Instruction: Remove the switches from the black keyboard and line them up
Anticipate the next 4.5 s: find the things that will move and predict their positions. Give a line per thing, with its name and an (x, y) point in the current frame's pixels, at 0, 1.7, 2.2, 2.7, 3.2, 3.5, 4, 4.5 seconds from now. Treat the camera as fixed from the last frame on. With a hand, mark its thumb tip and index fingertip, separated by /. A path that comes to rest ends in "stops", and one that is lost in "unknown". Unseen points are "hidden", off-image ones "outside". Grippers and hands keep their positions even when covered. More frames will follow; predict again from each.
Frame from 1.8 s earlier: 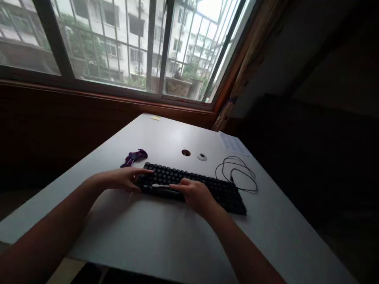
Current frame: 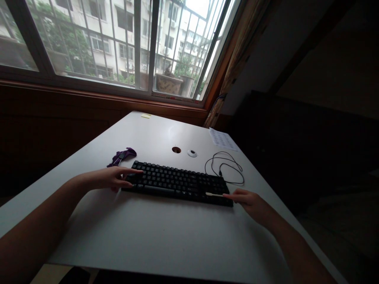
white toothbrush: (221, 196) (240, 199) (228, 197) (226, 197) (225, 197) (224, 192) (162, 195) (146, 194)
right hand: (239, 200)/(224, 195) (250, 203)/(241, 199) (241, 202)/(230, 196) (239, 202)/(228, 197) (238, 203)/(227, 198) (238, 197)/(227, 191) (171, 199)/(166, 195) (154, 198)/(148, 193)

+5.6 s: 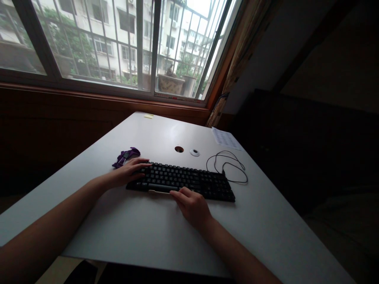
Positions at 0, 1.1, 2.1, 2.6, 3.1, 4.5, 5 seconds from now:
white toothbrush: (168, 193) (215, 202) (243, 207) (222, 201) (257, 208) (226, 211) (239, 218)
right hand: (176, 198)/(170, 193) (223, 206)/(220, 206) (251, 211)/(248, 212) (230, 204)/(226, 204) (265, 218)/(262, 215) (235, 220)/(223, 212) (253, 230)/(241, 215)

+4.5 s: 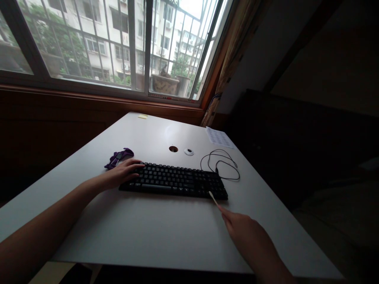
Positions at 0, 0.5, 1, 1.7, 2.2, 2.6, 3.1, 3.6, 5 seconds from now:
white toothbrush: (219, 207) (230, 213) (250, 208) (180, 174) (148, 165) (171, 167) (216, 174) (250, 189) (250, 198)
left hand: (137, 175)/(144, 167) (136, 174)/(144, 167) (136, 174)/(144, 167) (135, 174)/(138, 156) (134, 177)/(137, 156) (133, 176)/(137, 158) (133, 176)/(137, 158) (132, 175)/(137, 159) (116, 153)/(116, 152)
right hand: (226, 216)/(216, 209) (243, 224)/(232, 211) (260, 218)/(253, 211) (187, 179)/(181, 174) (157, 168)/(149, 164) (181, 171)/(172, 168) (225, 178)/(217, 175) (253, 194)/(249, 188) (261, 198)/(259, 194)

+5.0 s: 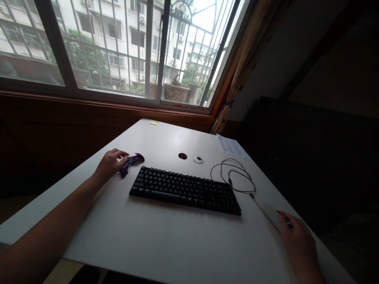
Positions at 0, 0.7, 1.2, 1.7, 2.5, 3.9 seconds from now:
purple cloth: (132, 162) (135, 160) (135, 166) (135, 166) (137, 164) (169, 169)
black-handled wire keycap puller: (127, 166) (127, 162) (133, 159) (130, 161) hidden (134, 160)
left hand: (128, 157)/(129, 157) (130, 165)/(129, 161) (130, 162)/(130, 157) (126, 164)/(130, 158) (130, 161)/(134, 160) (152, 176)/(153, 172)
right hand: (280, 217)/(278, 213) (277, 217)/(274, 214) (277, 219)/(274, 216) (277, 218)/(273, 216) (276, 211)/(271, 206) (180, 172)/(177, 166)

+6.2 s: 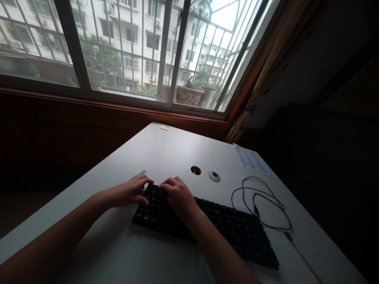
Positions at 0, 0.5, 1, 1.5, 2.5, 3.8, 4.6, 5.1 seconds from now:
purple cloth: (162, 186) (181, 192) (201, 198) (157, 187) (163, 185) (157, 185) (179, 181) (179, 193)
left hand: (148, 203)/(155, 185) (148, 204)/(156, 186) (148, 205)/(157, 186) (147, 205)/(147, 191) (149, 205)/(145, 197) stops
right hand: (167, 191)/(158, 191) (185, 198)/(175, 197) (208, 202)/(197, 197) (162, 188)/(152, 185) (167, 186)/(157, 186) (162, 184)/(157, 184) (179, 183)/(178, 182) (184, 191)/(180, 193)

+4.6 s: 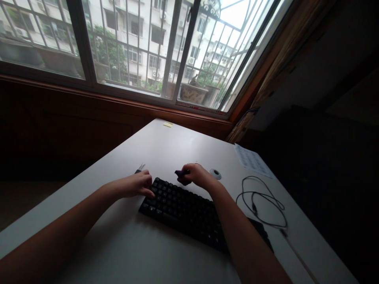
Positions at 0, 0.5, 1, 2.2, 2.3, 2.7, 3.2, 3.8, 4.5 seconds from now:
purple cloth: (182, 176) (182, 187) (184, 184) (166, 172) (167, 172) (161, 181) (161, 179) (164, 178) (170, 174)
left hand: (154, 196)/(149, 189) (154, 196)/(150, 188) (155, 195)/(149, 189) (154, 195)/(149, 188) (154, 196)/(149, 189) (154, 195)/(152, 184) (153, 195)/(154, 183) (153, 195)/(155, 182) (153, 195)/(156, 180)
right hand: (182, 178)/(181, 177) (187, 186)/(183, 188) (189, 182)/(185, 184) (164, 173)/(163, 173) (166, 173)/(165, 171) (167, 180)/(158, 179) (167, 179)/(160, 176) (165, 180)/(161, 177) (168, 175)/(168, 173)

